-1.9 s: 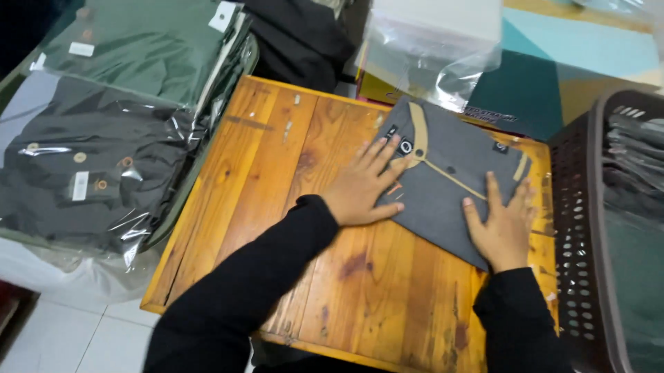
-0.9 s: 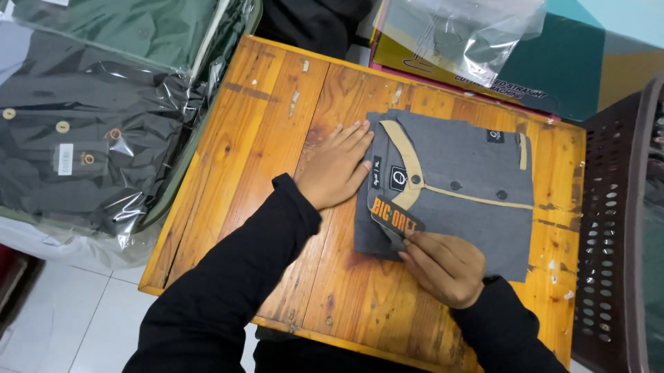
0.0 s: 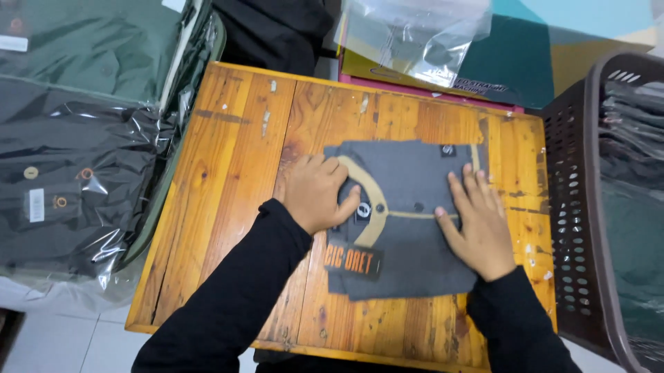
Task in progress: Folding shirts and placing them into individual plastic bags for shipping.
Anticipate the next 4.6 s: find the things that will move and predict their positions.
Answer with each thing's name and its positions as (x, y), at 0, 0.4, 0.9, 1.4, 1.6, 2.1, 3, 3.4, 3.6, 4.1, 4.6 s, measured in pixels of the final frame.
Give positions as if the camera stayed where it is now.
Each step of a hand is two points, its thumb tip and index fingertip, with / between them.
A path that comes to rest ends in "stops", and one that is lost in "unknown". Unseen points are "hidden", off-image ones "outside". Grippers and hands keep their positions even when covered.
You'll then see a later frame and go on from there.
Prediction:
clear plastic bag: hidden hidden (418, 14) outside (408, 23) (444, 135) (380, 176) (347, 183) (338, 186) (326, 185) (315, 182)
left hand: (361, 192)/(342, 181) (374, 201)/(371, 154) (359, 181)/(355, 145) (359, 180)/(356, 151) (358, 182)/(357, 146) (402, 188)/(388, 149) (281, 199)/(314, 160) (253, 149)/(253, 128) (234, 147)/(238, 134) (191, 141)/(178, 108) (405, 239)/(397, 191)
right hand: (439, 212)/(449, 177) (451, 182)/(458, 145) (454, 71)/(468, 77) (456, 52)/(454, 57) (458, 73)/(453, 80) (467, 213)/(454, 210) (457, 201)/(452, 178) (422, 240)/(409, 217) (409, 257)/(396, 219) (410, 263)/(391, 224) (426, 252)/(420, 190)

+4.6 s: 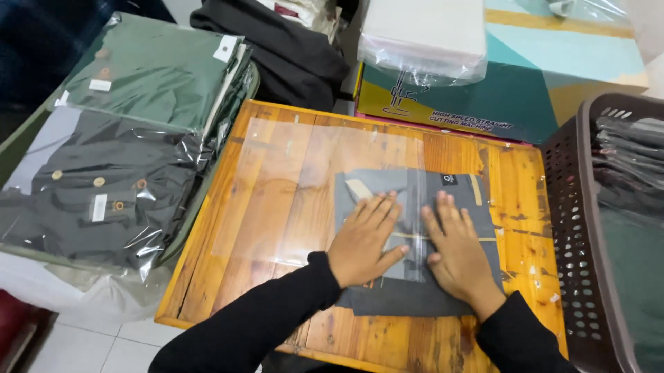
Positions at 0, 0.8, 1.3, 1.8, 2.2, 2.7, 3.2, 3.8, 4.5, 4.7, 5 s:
folded grey shirt with tan trim: (417, 241) (456, 306) (456, 304) (458, 303) (450, 302) (440, 312) (436, 306) stops
clear plastic bag: (327, 197) (304, 186) (299, 181) (303, 185) (297, 182) (297, 183) (295, 185) (282, 128) (293, 152) (299, 172) (301, 177)
left hand: (406, 249)/(400, 207) (374, 251)/(382, 220) (368, 247)/(377, 221) (375, 266)/(375, 217) (364, 237)/(378, 215) (369, 246)/(372, 211) (371, 245)/(371, 209) (235, 195)/(271, 146) (259, 163)/(183, 146) (312, 190)/(306, 163) (358, 245)/(354, 195)
right hand: (427, 262)/(422, 207) (443, 240)/(451, 217) (442, 249)/(446, 240) (451, 244)/(455, 238) (440, 246)/(439, 223) (424, 257)/(426, 249) (381, 200)/(403, 203) (348, 183)/(335, 174) (359, 209)/(333, 199) (345, 218)/(329, 210) (390, 209)/(386, 194)

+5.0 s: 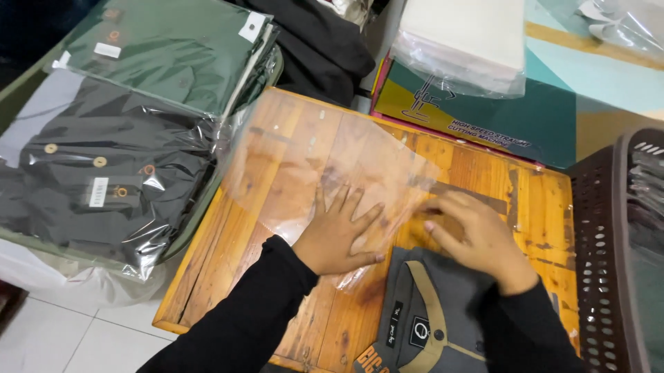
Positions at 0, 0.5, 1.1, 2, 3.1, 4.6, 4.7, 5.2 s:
folded grey shirt with tan trim: (465, 332) (463, 336) (447, 301) (452, 271) (467, 273) stops
clear plastic bag: (327, 181) (328, 170) (334, 174) (336, 180) (357, 184) (391, 177) stops
left hand: (383, 262)/(381, 206) (375, 236)/(394, 211) (379, 251)/(398, 225) (359, 296)/(388, 238) (351, 268)/(356, 252) (351, 261)/(351, 244) (351, 261)/(351, 244) (352, 267)/(353, 245)
right hand: (424, 229)/(419, 211) (437, 274)/(442, 272) (423, 222)/(425, 218) (386, 328)/(405, 294) (374, 304)/(391, 283) (442, 257)/(434, 249) (463, 254)/(458, 240) (451, 276)/(445, 250)

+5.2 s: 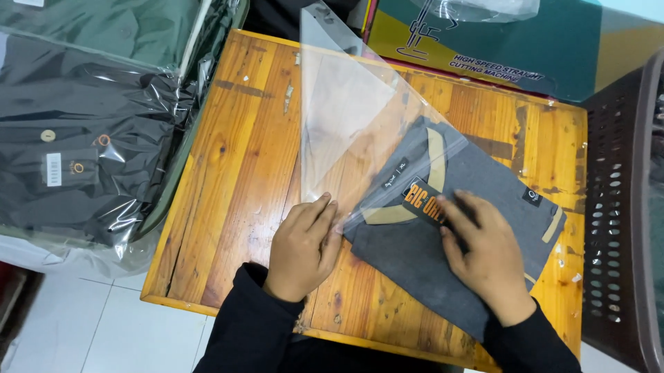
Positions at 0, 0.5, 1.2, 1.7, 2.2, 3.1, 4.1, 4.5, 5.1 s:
folded grey shirt with tan trim: (456, 226) (456, 223) (428, 210) (414, 213) (405, 251) (403, 286) (407, 261) (429, 115) (425, 180)
clear plastic bag: (368, 124) (371, 127) (355, 125) (354, 129) (406, 156) (421, 193) (408, 255) (428, 136) (425, 202)
left hand: (337, 228)/(337, 204) (330, 230)/(340, 203) (323, 230)/(333, 195) (319, 225)/(295, 186) (327, 252)/(332, 194) (321, 240)/(319, 238) (309, 340)/(304, 308) (324, 203)/(308, 170) (400, 265)/(393, 207)
right hand: (445, 229)/(438, 202) (395, 284)/(392, 236) (348, 248)/(345, 214) (417, 178)/(427, 151) (437, 255)/(461, 210) (486, 255)/(487, 248) outside/(497, 340) (513, 226)/(526, 202) (465, 255)/(485, 206)

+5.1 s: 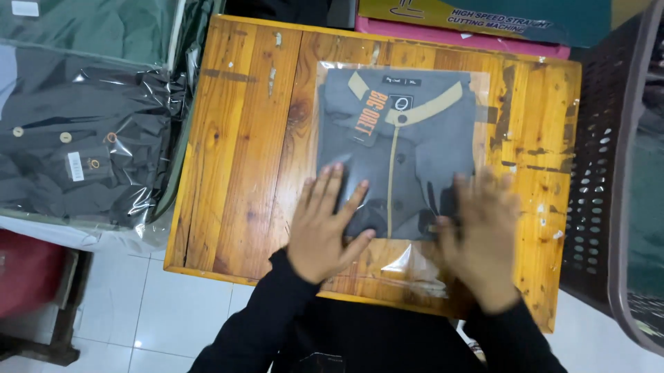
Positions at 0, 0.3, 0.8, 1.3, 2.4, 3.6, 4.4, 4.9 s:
folded grey shirt with tan trim: (396, 153) (395, 153) (393, 153) (395, 159) (366, 142) (378, 92) stops
clear plastic bag: (399, 174) (398, 177) (393, 178) (393, 182) (366, 165) (383, 102) (382, 111) (381, 113)
left hand: (375, 232)/(366, 181) (378, 235)/(369, 184) (341, 108)/(359, 94) (396, 86)/(399, 74) (341, 166)/(326, 123) (340, 274)/(339, 242) (310, 233)/(322, 208) (311, 232)/(321, 218)
right hand: (440, 219)/(459, 173) (420, 216)/(434, 180) (449, 224)/(475, 204) (451, 229)/(470, 248) (418, 196)/(424, 152) (401, 225)/(403, 202) (323, 239)/(323, 217) (334, 238)/(330, 226)

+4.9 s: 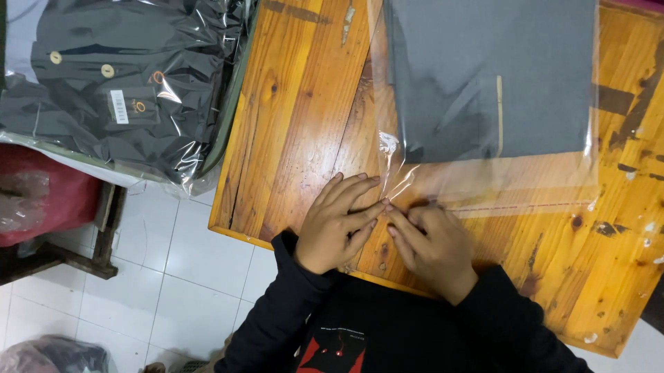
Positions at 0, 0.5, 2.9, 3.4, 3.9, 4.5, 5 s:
folded grey shirt with tan trim: (490, 64) (490, 64) (490, 64) (495, 67) (486, 109) (492, 135) (488, 135)
clear plastic bag: (490, 88) (489, 89) (491, 91) (484, 94) (470, 135) (474, 151) (469, 141)
left hand: (374, 220)/(389, 206) (378, 221)/(389, 204) (376, 208)/(376, 180) (380, 181)/(365, 146) (356, 205)/(337, 172) (358, 239)/(379, 235) (353, 232)/(356, 230)

